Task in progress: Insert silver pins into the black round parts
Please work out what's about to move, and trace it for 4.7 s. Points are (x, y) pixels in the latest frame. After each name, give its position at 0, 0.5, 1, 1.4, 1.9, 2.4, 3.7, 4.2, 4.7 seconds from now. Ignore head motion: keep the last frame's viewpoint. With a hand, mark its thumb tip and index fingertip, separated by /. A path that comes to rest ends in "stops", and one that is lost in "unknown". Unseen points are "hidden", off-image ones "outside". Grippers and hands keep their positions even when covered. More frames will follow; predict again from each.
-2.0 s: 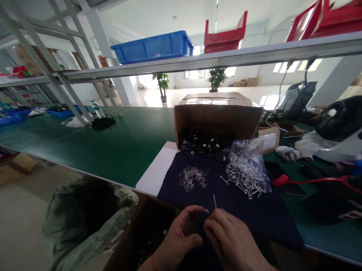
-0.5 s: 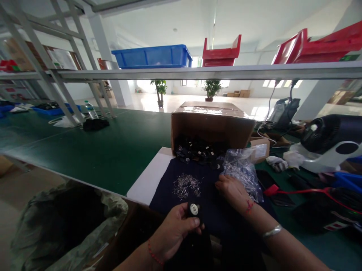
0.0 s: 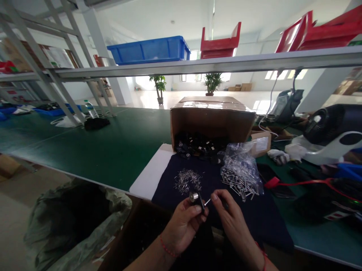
black round part with silver cap: (197, 201) (199, 200) (197, 195) (203, 198) (207, 197) (209, 196) (155, 242) hidden hidden
thin metal pick tool: hidden hidden hidden (218, 208) (215, 202) (219, 199) (223, 201) stops
left hand: (203, 208)/(201, 202) (205, 207)/(204, 201) (203, 204)/(202, 199) (209, 209)/(209, 204) (209, 211)/(211, 207) (210, 210)/(212, 209) (158, 234)/(153, 239) (155, 188)/(157, 186) (188, 154)/(191, 154)
right hand: (213, 195)/(212, 199) (214, 197)/(212, 200) (210, 203)/(208, 206) (220, 196)/(222, 210) (219, 177)/(228, 198) (217, 186)/(232, 206) (236, 184)/(243, 205) (239, 185)/(243, 205) (240, 186)/(242, 207)

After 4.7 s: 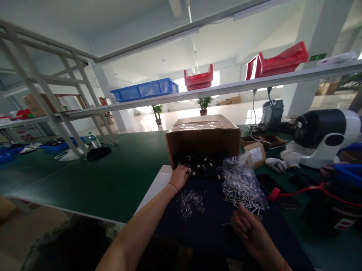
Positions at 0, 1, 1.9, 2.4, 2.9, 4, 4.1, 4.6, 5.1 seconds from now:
black round part with silver cap: (187, 169) outside (171, 252) (183, 252) (187, 255) (199, 243) (199, 243) (201, 242) (197, 237)
thin metal pick tool: (228, 224) (191, 238) (192, 228) (193, 223) (196, 224) (236, 221) hidden hidden hidden
left hand: (187, 174)/(190, 173) outside/(179, 255) (160, 254)/(173, 238) (179, 259)/(186, 238) (185, 262)/(193, 237) (211, 255)/(208, 247) (212, 254)/(208, 248) (213, 253)/(208, 246) (207, 247)/(204, 240)
right hand: (239, 202)/(247, 227) outside/(179, 267) (188, 219)/(187, 225) (189, 256)/(192, 265) (192, 257)/(194, 267) (234, 240)/(222, 232) (238, 216)/(235, 218) (236, 205)/(238, 209) (227, 211)/(230, 215)

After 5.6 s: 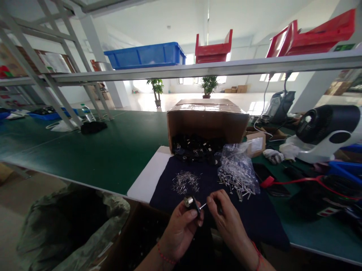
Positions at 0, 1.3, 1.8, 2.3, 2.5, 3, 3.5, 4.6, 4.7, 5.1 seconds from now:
black round part with silver cap: (192, 206) (206, 197) (208, 197) (210, 201) (211, 202) (188, 204) (149, 241) hidden hidden hidden
thin metal pick tool: hidden (223, 201) (214, 201) (216, 207) (220, 206) (226, 203) (225, 202) (220, 206) (216, 202) (217, 204)
left hand: (198, 212)/(198, 205) (208, 210)/(209, 205) (209, 211)/(210, 207) (210, 213)/(210, 209) (208, 215)/(208, 213) (191, 216)/(191, 213) (151, 234)/(152, 237) (180, 164)/(181, 164) (179, 167)/(181, 164) (185, 162)/(184, 160)
right hand: (208, 198)/(208, 204) (230, 184)/(235, 204) (218, 174)/(226, 193) (220, 180)/(227, 198) (231, 182)/(234, 200) (237, 185)/(242, 200) (234, 184)/(241, 201) (233, 187)/(233, 203) (230, 187)/(230, 202) (228, 189)/(228, 202)

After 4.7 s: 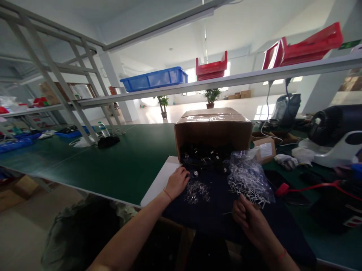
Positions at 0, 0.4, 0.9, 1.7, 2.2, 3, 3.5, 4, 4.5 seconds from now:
black round part with silver cap: (193, 174) (195, 174) (189, 247) (171, 234) (175, 233) (181, 235) (188, 236) (196, 237) (198, 234)
thin metal pick tool: (228, 213) (229, 214) (206, 226) (211, 208) (214, 201) (232, 207) hidden hidden hidden
left hand: (189, 177)/(190, 174) (194, 172)/(193, 170) (181, 251)/(187, 235) (161, 234)/(171, 223) (167, 233)/(176, 222) (173, 234)/(181, 224) (179, 234)/(188, 223) (187, 234)/(196, 224) (190, 230)/(198, 222)
right hand: (241, 196)/(243, 213) (239, 198)/(241, 213) (197, 257)/(191, 237) (208, 206)/(196, 203) (217, 220)/(204, 212) (236, 228)/(219, 217) (232, 221)/(227, 220) (224, 218)/(223, 219) (227, 216)/(225, 221)

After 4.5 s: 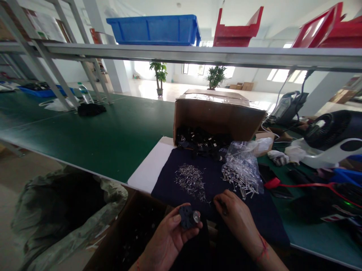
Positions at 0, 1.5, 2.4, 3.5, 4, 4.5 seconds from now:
black round part with silver cap: (189, 218) (208, 209) (216, 217) (207, 199) (212, 203) (217, 198)
thin metal pick tool: hidden (236, 197) (243, 214) hidden (244, 223) (233, 197)
silver pin: hidden hidden hidden (234, 193) (222, 212) hidden
left hand: (181, 214)/(190, 206) (202, 214)/(205, 195) (210, 227)/(210, 199) (219, 209)/(213, 205) (219, 211)/(217, 202) (223, 211)/(223, 205)
right hand: (217, 200)/(215, 205) (217, 214)/(215, 222) (226, 233)/(220, 231) (239, 195)/(239, 200) (229, 213)/(226, 216) (225, 208)/(221, 212)

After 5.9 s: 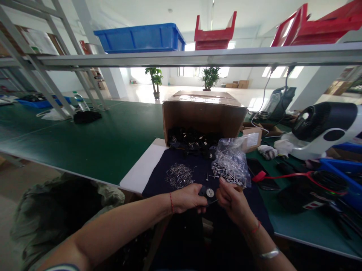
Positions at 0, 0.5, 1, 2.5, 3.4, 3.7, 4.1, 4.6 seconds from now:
black round part with silver cap: (208, 194) (199, 187) (127, 244) hidden hidden hidden hidden hidden
thin metal pick tool: (214, 202) (226, 203) (222, 200) (202, 201) hidden hidden (200, 197) (201, 200)
left hand: (208, 207)/(210, 202) (200, 200)/(198, 195) (138, 235)/(137, 238) (179, 212)/(181, 204) (164, 209)/(177, 204) (170, 208)/(182, 204) (179, 218)/(189, 208) (182, 221)/(188, 201)
right hand: (221, 177)/(230, 198) (237, 183)/(243, 205) (232, 182)/(241, 201) (189, 221)/(186, 210) (200, 198)/(200, 205) (200, 200)/(198, 204) (193, 218)/(193, 232) (194, 219)/(189, 228)

